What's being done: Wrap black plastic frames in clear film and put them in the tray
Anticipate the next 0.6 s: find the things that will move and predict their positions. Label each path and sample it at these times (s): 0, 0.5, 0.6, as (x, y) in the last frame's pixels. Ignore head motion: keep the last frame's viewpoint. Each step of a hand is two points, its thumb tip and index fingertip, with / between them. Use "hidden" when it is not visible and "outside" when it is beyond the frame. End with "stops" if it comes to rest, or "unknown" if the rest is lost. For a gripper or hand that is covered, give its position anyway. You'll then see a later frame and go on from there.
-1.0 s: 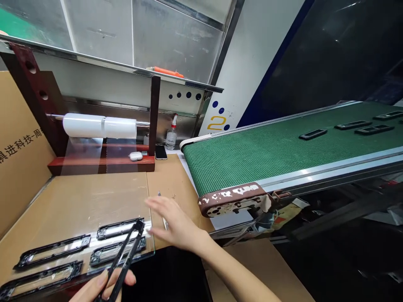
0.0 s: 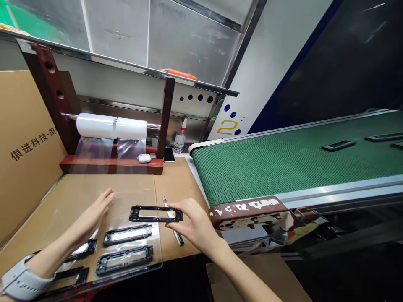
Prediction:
black plastic frame: (156, 214) (134, 217) (132, 217)
left hand: (112, 191)/(111, 188) (118, 194)/(122, 198) (118, 195)/(124, 199)
right hand: (167, 225)/(167, 206) (143, 224)/(142, 209) (141, 223)/(141, 208)

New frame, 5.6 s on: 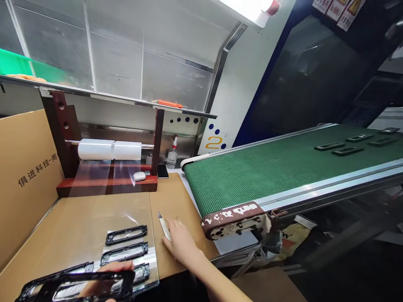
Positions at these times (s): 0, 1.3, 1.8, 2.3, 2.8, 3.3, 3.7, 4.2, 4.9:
black plastic frame: hidden hidden hidden (75, 280) (92, 266) (109, 272) (91, 244) (73, 249) (72, 249)
slim white utility knife: (166, 230) (166, 265) (162, 283) (167, 291) (172, 251) (167, 245) stops
right hand: (164, 239)/(161, 226) (153, 277)/(139, 272) (151, 298)/(137, 281) (157, 298)/(143, 279) (164, 235)/(163, 214) (124, 278)/(121, 257) (99, 251)/(97, 235) (84, 253)/(81, 239) (160, 239)/(159, 223)

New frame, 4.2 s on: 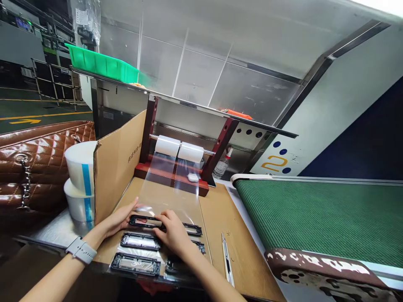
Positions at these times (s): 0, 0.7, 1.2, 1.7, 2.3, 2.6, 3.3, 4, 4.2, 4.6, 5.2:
slim white utility knife: (227, 261) (227, 261) (230, 260) (257, 262) (200, 258) (193, 256) (197, 255) (226, 264) (237, 264) (203, 238) (194, 235)
left hand: (139, 196)/(146, 206) (146, 240)/(144, 218) (138, 236)/(140, 217) (138, 234)/(147, 217) (164, 258)/(171, 233) (165, 260)/(171, 234) (163, 261)/(171, 234) (162, 260)/(170, 233) (163, 260)/(171, 233) (170, 238)/(172, 218) unknown
right hand: (155, 230)/(153, 217) (219, 249)/(217, 232) (231, 262)/(223, 242) (246, 248)/(235, 237) (196, 261)/(187, 251) (190, 257)/(181, 251) (198, 258)/(188, 252) (224, 265)/(215, 260) (237, 267)/(229, 263) (200, 240)/(192, 233) (192, 237)/(185, 231)

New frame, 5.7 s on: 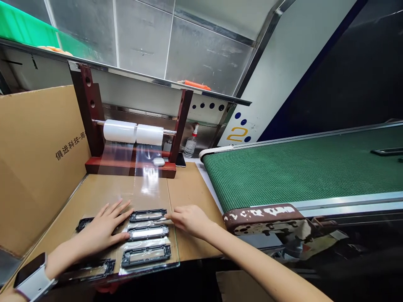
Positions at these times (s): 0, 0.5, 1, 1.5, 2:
slim white utility knife: (175, 218) (191, 213) (107, 227) (105, 226) (121, 226)
left hand: (129, 231)/(133, 209) (109, 223)/(113, 202) (71, 239)/(81, 220) stops
right hand: (172, 221)/(167, 218) (189, 216)/(182, 212) (106, 230)/(101, 227) (104, 229)/(98, 228) (123, 227)/(118, 226)

